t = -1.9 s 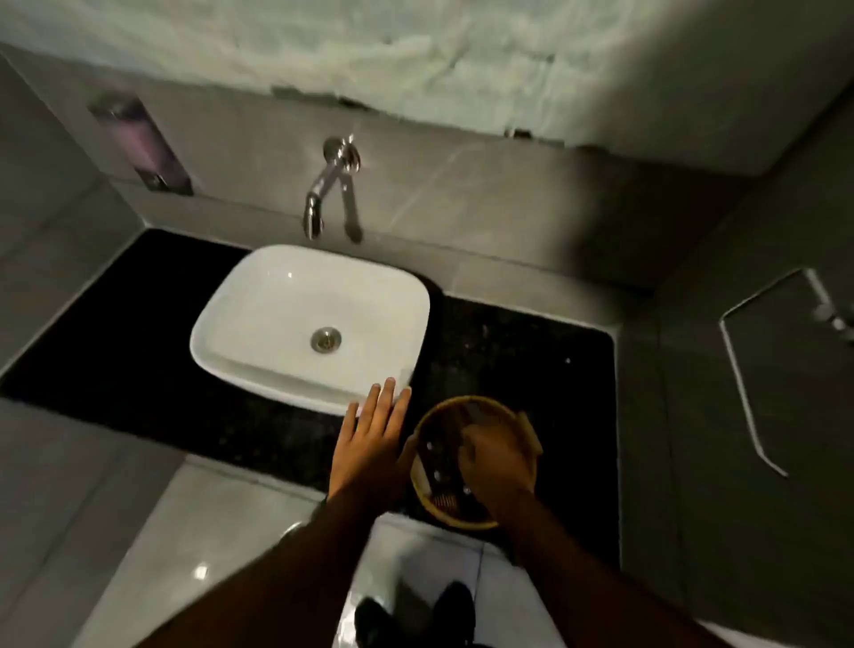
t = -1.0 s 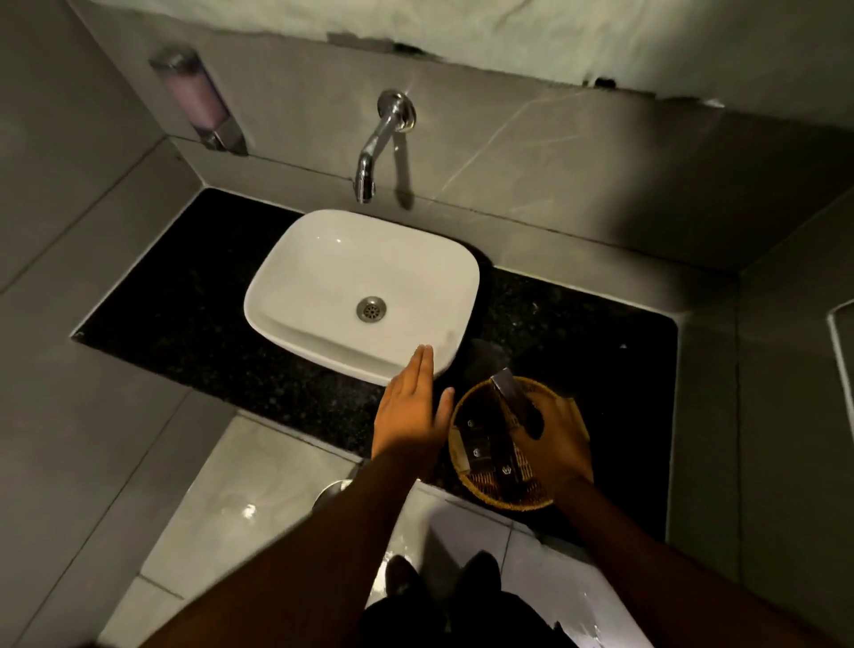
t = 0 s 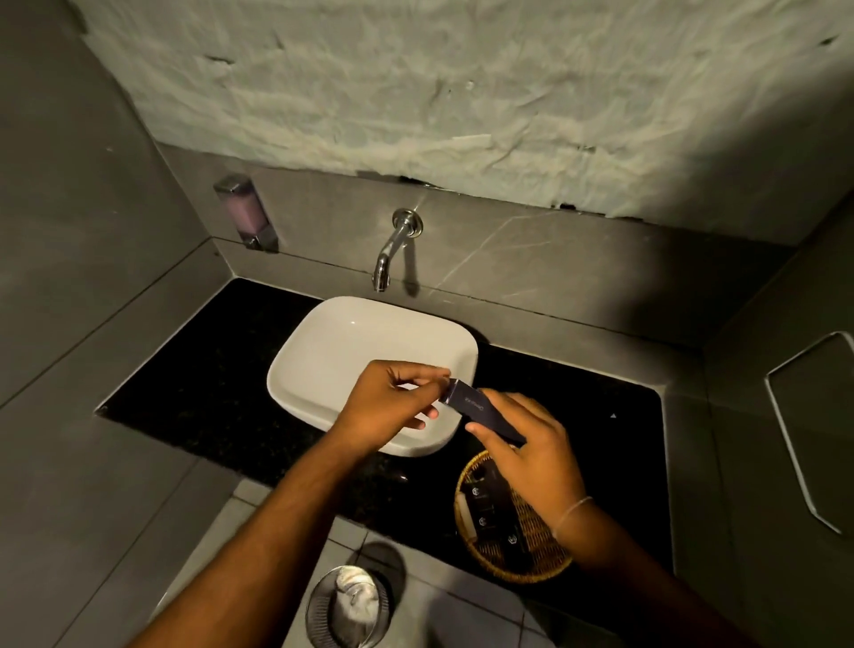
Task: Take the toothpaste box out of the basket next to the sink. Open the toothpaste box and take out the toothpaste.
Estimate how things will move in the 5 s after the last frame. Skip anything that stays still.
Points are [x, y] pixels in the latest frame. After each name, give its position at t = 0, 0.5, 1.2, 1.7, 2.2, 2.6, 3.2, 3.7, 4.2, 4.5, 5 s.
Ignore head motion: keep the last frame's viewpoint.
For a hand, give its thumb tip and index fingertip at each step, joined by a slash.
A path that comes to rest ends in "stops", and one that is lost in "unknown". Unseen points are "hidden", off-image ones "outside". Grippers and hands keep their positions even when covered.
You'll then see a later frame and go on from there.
long dark toothpaste box: [488, 415] [463, 425] [439, 447] [441, 449] [442, 440] [449, 434] [449, 429] [447, 389] [414, 364] [433, 341] [461, 360]
small red and blue toothpaste tube: hidden hidden hidden hidden hidden hidden hidden hidden [385, 469] [382, 484] [373, 482]
left hand: [440, 380]/[450, 377] [409, 408]/[423, 394] [385, 433]/[392, 428] [383, 437]/[387, 434] [373, 433]/[386, 432] [388, 427]/[395, 434] [391, 427]/[402, 391] [348, 418]/[387, 395] [364, 429]/[409, 440] [376, 434]/[415, 465] [372, 447]/[380, 491]
right hand: [473, 425]/[482, 390] [450, 436]/[453, 400] [432, 459]/[434, 419] [433, 461]/[429, 420] [434, 453]/[430, 410] [441, 448]/[440, 404] [439, 443]/[440, 396] [443, 432]/[402, 407] [427, 406]/[384, 401] [442, 384]/[400, 378] [464, 374]/[458, 344]

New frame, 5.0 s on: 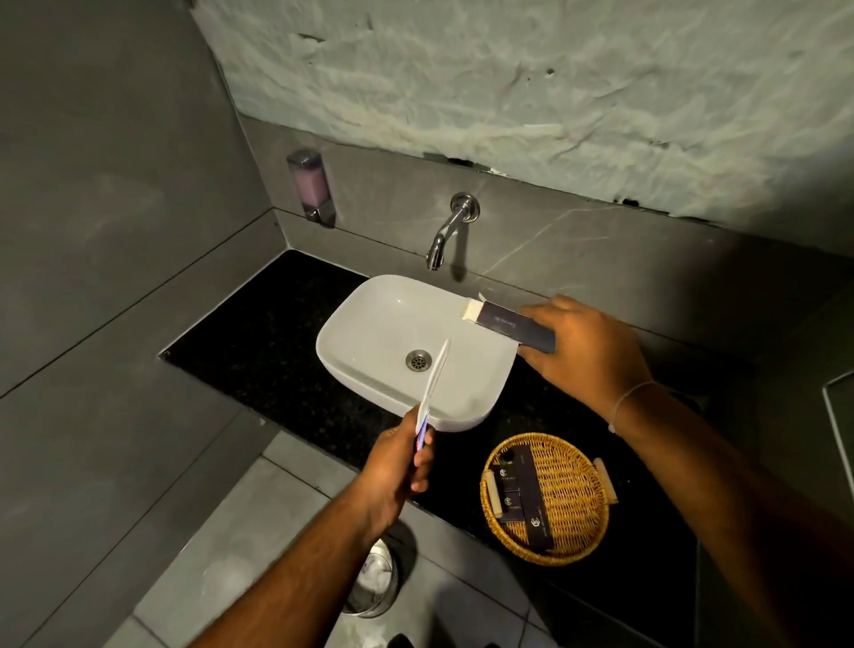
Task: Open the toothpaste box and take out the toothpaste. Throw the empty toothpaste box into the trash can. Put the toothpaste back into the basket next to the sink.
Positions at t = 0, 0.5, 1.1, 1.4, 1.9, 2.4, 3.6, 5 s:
long dark toothpaste box: [520, 329] [504, 389] [341, 531] [332, 545] [316, 569] hidden hidden hidden
small red and blue toothpaste tube: [420, 436] [404, 453] [273, 618] outside [303, 645] [384, 530] [513, 507] [524, 491]
white toothbrush: [430, 391] [410, 414] [272, 581] outside [309, 602] hidden [560, 497] [551, 490]
left hand: [422, 405]/[427, 445] [397, 436]/[407, 465] [259, 611]/[279, 635] outside [284, 635]/outside [377, 507]/[369, 542] [502, 508]/[500, 508] [526, 495]/[523, 488]
right hand: [520, 344]/[516, 316] [493, 407]/[501, 392] [334, 543]/[342, 523] [327, 561]/[328, 538] [352, 541]/[344, 539] [384, 520]/[382, 512] [562, 497]/[560, 504] [535, 502]/[530, 487]

